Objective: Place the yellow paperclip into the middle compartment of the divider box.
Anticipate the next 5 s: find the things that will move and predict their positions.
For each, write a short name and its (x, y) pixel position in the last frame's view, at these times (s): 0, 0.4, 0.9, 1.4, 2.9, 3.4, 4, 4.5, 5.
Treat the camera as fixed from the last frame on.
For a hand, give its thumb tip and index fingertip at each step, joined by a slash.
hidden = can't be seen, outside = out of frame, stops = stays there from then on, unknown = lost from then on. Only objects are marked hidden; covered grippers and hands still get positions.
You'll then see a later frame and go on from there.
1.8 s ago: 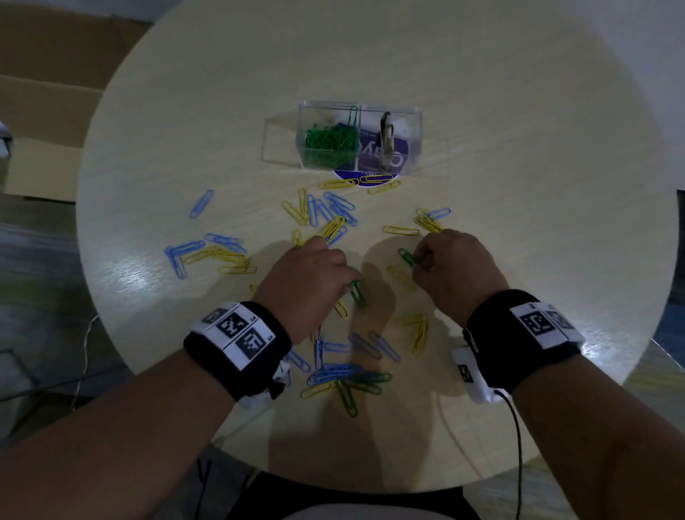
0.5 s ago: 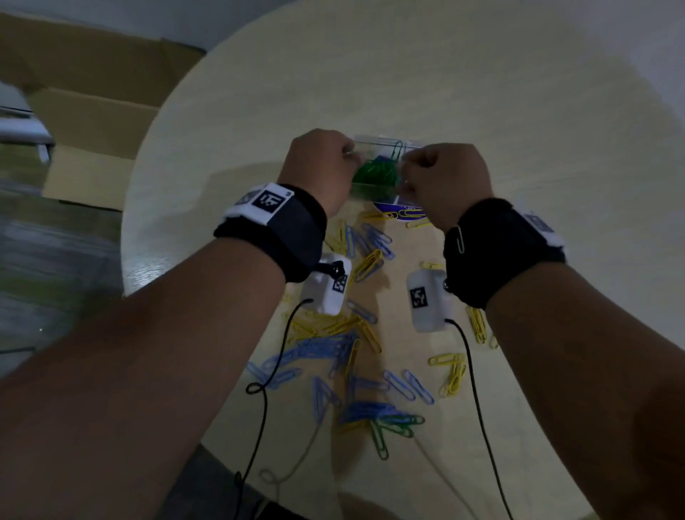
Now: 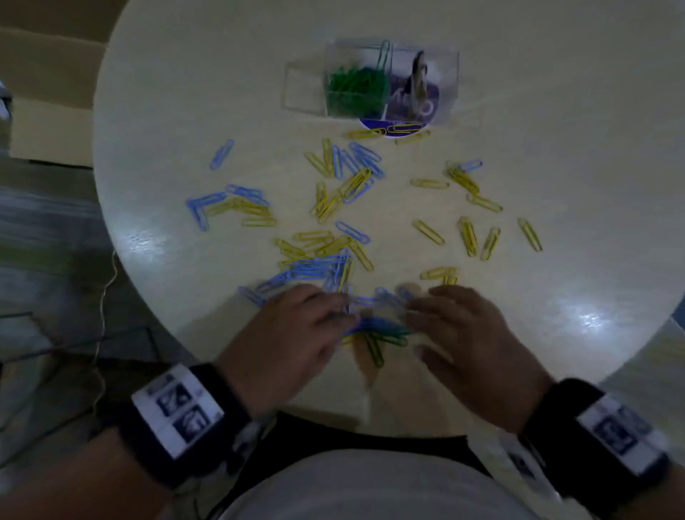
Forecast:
bunch of green paperclips: (380, 341) (380, 341) (396, 319) (384, 321) hidden hidden hidden hidden hidden
bunch of yellow paperclips: (462, 179) (462, 179) (462, 179) (462, 179) (462, 179) (462, 179) (462, 179) (448, 183) (455, 171)
bunch of yellow paperclips: (321, 160) (321, 160) (321, 160) (321, 160) (321, 160) (321, 160) (321, 160) (315, 141) (303, 182)
left hand: (340, 342)/(357, 322) (325, 300)/(338, 267) (309, 319)/(326, 287) (317, 324)/(323, 295) (347, 147)/(357, 141) (336, 118)/(338, 111) (351, 275)/(353, 230) (294, 181)/(317, 152) (271, 172)/(306, 159)
right hand: (421, 346)/(407, 315) (411, 306)/(411, 260) (416, 333)/(407, 320) (389, 338)/(389, 322) (420, 107)/(418, 109) (447, 118)/(451, 104) (412, 290)/(402, 242) (465, 171)/(456, 160) (489, 166)/(481, 164)

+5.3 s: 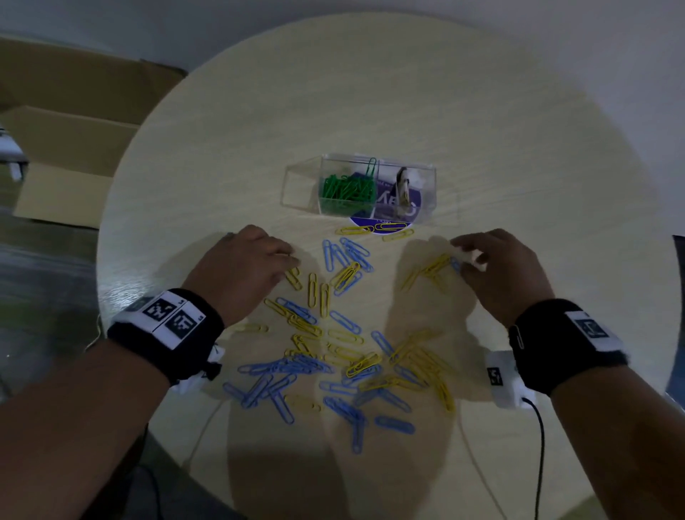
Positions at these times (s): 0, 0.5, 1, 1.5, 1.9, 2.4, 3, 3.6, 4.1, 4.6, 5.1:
bunch of yellow paperclips: (437, 267) (431, 272) (430, 292) (443, 262) (456, 223) (413, 174) (384, 196) (384, 196) (384, 196) (384, 196) hidden
bunch of yellow paperclips: (292, 278) (281, 276) (311, 282) (350, 216) (385, 156) hidden hidden hidden hidden hidden hidden
bunch of yellow paperclips: (345, 276) (345, 276) (345, 276) (345, 276) (345, 276) (345, 276) (339, 281) (352, 253) (354, 239) (352, 239) (387, 165)
bunch of yellow paperclips: hidden hidden (396, 231) (396, 231) (396, 231) (396, 231) (396, 231) (388, 229) (407, 252) (417, 273) (438, 264)
blue paperclip: (456, 265) (469, 263) (482, 262) stops
left hand: (276, 275)/(291, 262) (272, 281)/(280, 273) (309, 284)/(302, 279) (305, 286)/(297, 280) (388, 164)/(382, 165) (353, 164)/(359, 154) (322, 300)/(339, 284) (335, 261)/(335, 261) (350, 238)/(352, 221) (343, 245)/(343, 240) (391, 178)/(380, 174)
right hand: (462, 267)/(454, 247) (431, 293)/(429, 258) (433, 302)/(435, 295) (444, 277)/(449, 274) (456, 236)/(465, 235) (414, 187)/(418, 177) (415, 301)/(405, 288) (411, 262)/(405, 259) (412, 259)/(409, 247) (424, 279)/(416, 274) (436, 277)/(430, 268)

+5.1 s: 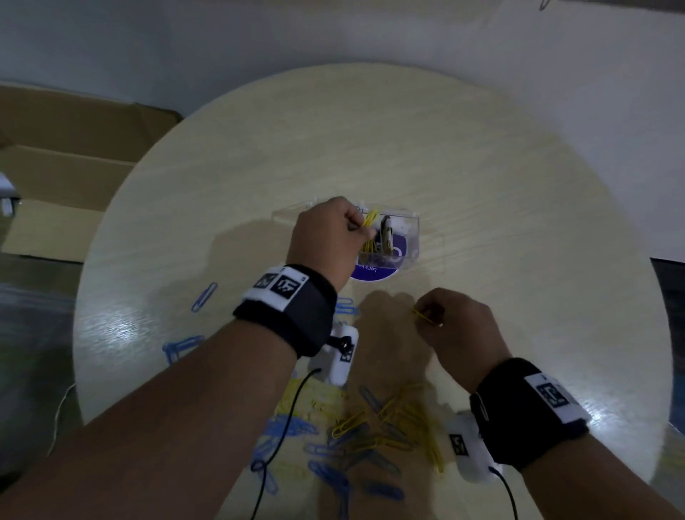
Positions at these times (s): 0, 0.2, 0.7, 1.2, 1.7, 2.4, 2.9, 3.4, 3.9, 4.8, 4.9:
bunch of yellow paperclips: (369, 219) (370, 241) hidden hidden hidden hidden hidden hidden hidden hidden hidden
bunch of yellow paperclips: (424, 315) (426, 265) (367, 245) hidden hidden hidden hidden hidden hidden hidden hidden
bunch of yellow paperclips: hidden hidden hidden hidden (260, 351) (272, 358) (286, 353) (285, 349) (340, 261) (367, 240) hidden
bunch of yellow paperclips: hidden hidden hidden hidden (410, 365) (407, 345) (400, 386) (400, 390) (418, 331) (369, 243) hidden
left hand: (374, 230)/(363, 226) (364, 208)/(359, 214) (288, 291)/(295, 291) (304, 465)/(311, 405) (209, 386)/(218, 380) (240, 363)/(243, 361) (298, 367)/(274, 345) (272, 364)/(276, 352) (335, 268)/(337, 255) (282, 278)/(293, 275) (279, 316)/(292, 311)
right hand: (423, 328)/(416, 318) (418, 273)/(423, 271) (408, 241)/(404, 235) (347, 487)/(360, 409) (415, 391)/(417, 367) (418, 350)/(411, 345) (399, 404)/(394, 378) (401, 399)/(400, 392) (417, 344)/(422, 341) (405, 233)/(400, 228) (410, 281)/(406, 276)

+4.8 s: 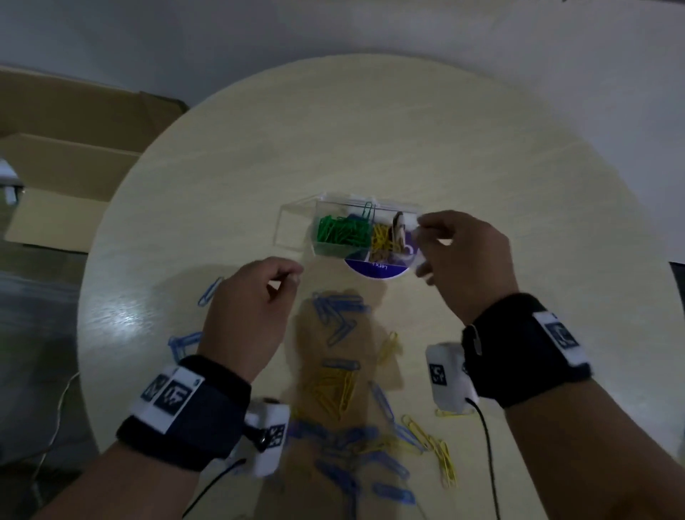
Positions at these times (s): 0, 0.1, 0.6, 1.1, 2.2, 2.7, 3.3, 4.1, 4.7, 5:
bunch of yellow paperclips: hidden hidden (311, 401) (309, 394) (301, 413) (288, 398) (337, 279) (378, 238) hidden hidden
bunch of yellow paperclips: hidden hidden (340, 388) (337, 386) (345, 391) (358, 389) (387, 349) (381, 243) hidden hidden
blue paperclip: (340, 363) (340, 363) (340, 363) (340, 364) (376, 319) stops
left hand: (292, 274)/(303, 271) (289, 313)/(301, 308) (269, 402)/(274, 388) (290, 395)/(303, 385) (284, 416)/(303, 406) (279, 415)/(277, 405) (339, 292)/(335, 286) (259, 300)/(270, 289) (240, 482)/(250, 434) (206, 395)/(226, 377)
right hand: (421, 230)/(415, 225) (425, 280)/(420, 275) (399, 365)/(405, 363) (366, 396)/(352, 384) (354, 374)/(343, 365) (356, 406)/(362, 392) (393, 357)/(390, 357) (409, 230)/(401, 234) (385, 443)/(383, 413) (329, 416)/(333, 386)

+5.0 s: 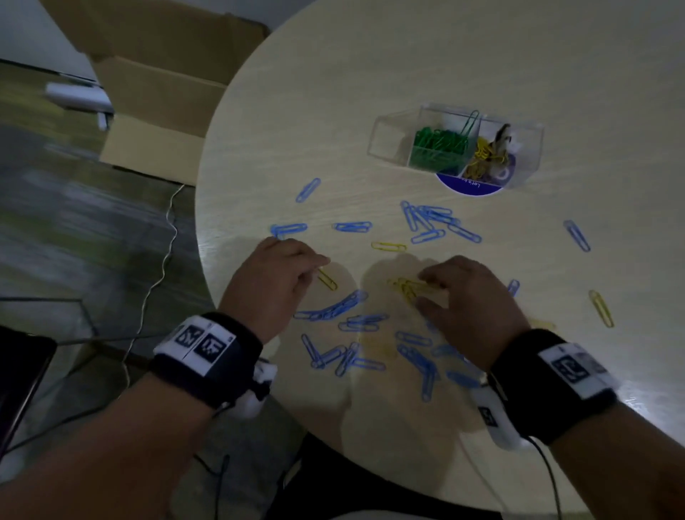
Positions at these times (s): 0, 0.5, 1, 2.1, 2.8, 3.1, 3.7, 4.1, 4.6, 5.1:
bunch of yellow paperclips: (325, 279) (385, 246) (397, 249) hidden hidden hidden hidden hidden hidden hidden
bunch of yellow paperclips: (409, 287) (407, 297) (458, 274) hidden hidden hidden hidden hidden hidden hidden
bunch of yellow paperclips: hidden hidden hidden hidden (383, 301) (383, 301) (383, 301) (387, 299) (429, 292) (451, 213)
bunch of yellow paperclips: hidden hidden hidden (529, 334) (533, 335) (534, 335) (531, 314) (476, 303) (480, 303) (526, 231)
left hand: (307, 274)/(323, 262) (363, 253)/(366, 247) (386, 251)/(387, 249) (394, 250)/(395, 251) (365, 303)/(344, 270) (340, 365)/(335, 360) (362, 268)/(369, 261) (377, 308)/(376, 303) (415, 301)/(415, 295) (448, 222)/(448, 213)
right hand: (418, 304)/(421, 282) (416, 304)/(415, 299) (465, 286)/(460, 284) (513, 206)/(518, 197) (503, 307)/(485, 290) (542, 351)/(532, 333) (537, 331)/(535, 321) (474, 318)/(480, 309) (482, 308)/(478, 305) (522, 250)/(526, 246)

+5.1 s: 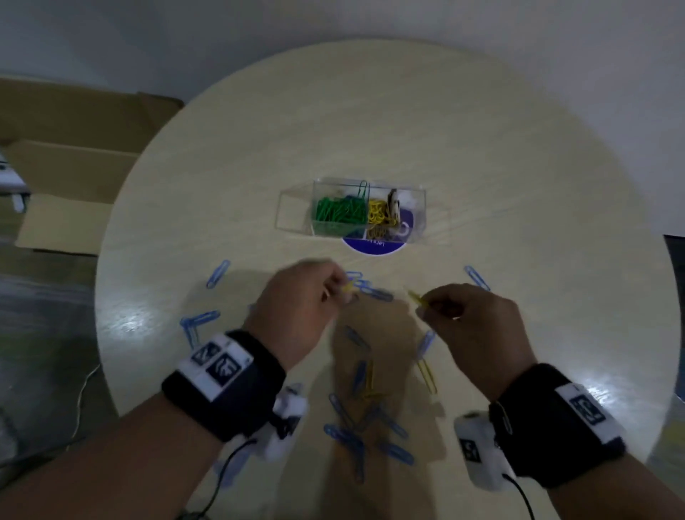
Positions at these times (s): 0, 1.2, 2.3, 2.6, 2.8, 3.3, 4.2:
yellow paperclip: (508, 349) (508, 349) (406, 378) (403, 362) (397, 362) (401, 376) (431, 241)
bunch of yellow paperclips: (369, 381) (369, 381) (369, 381) (369, 381) (332, 382) (333, 385) (377, 205)
left hand: (347, 296)/(346, 288) (332, 406)/(350, 387) (340, 429)/(357, 411) (316, 397)/(314, 397) (320, 384)/(321, 367) (322, 393)/(315, 382) (369, 192)/(359, 208)
right hand: (419, 313)/(422, 309) (437, 385)/(431, 363) (400, 395)/(413, 382) (413, 379)/(414, 368) (406, 380)/(410, 372) (416, 387)/(407, 378) (431, 256)/(439, 250)

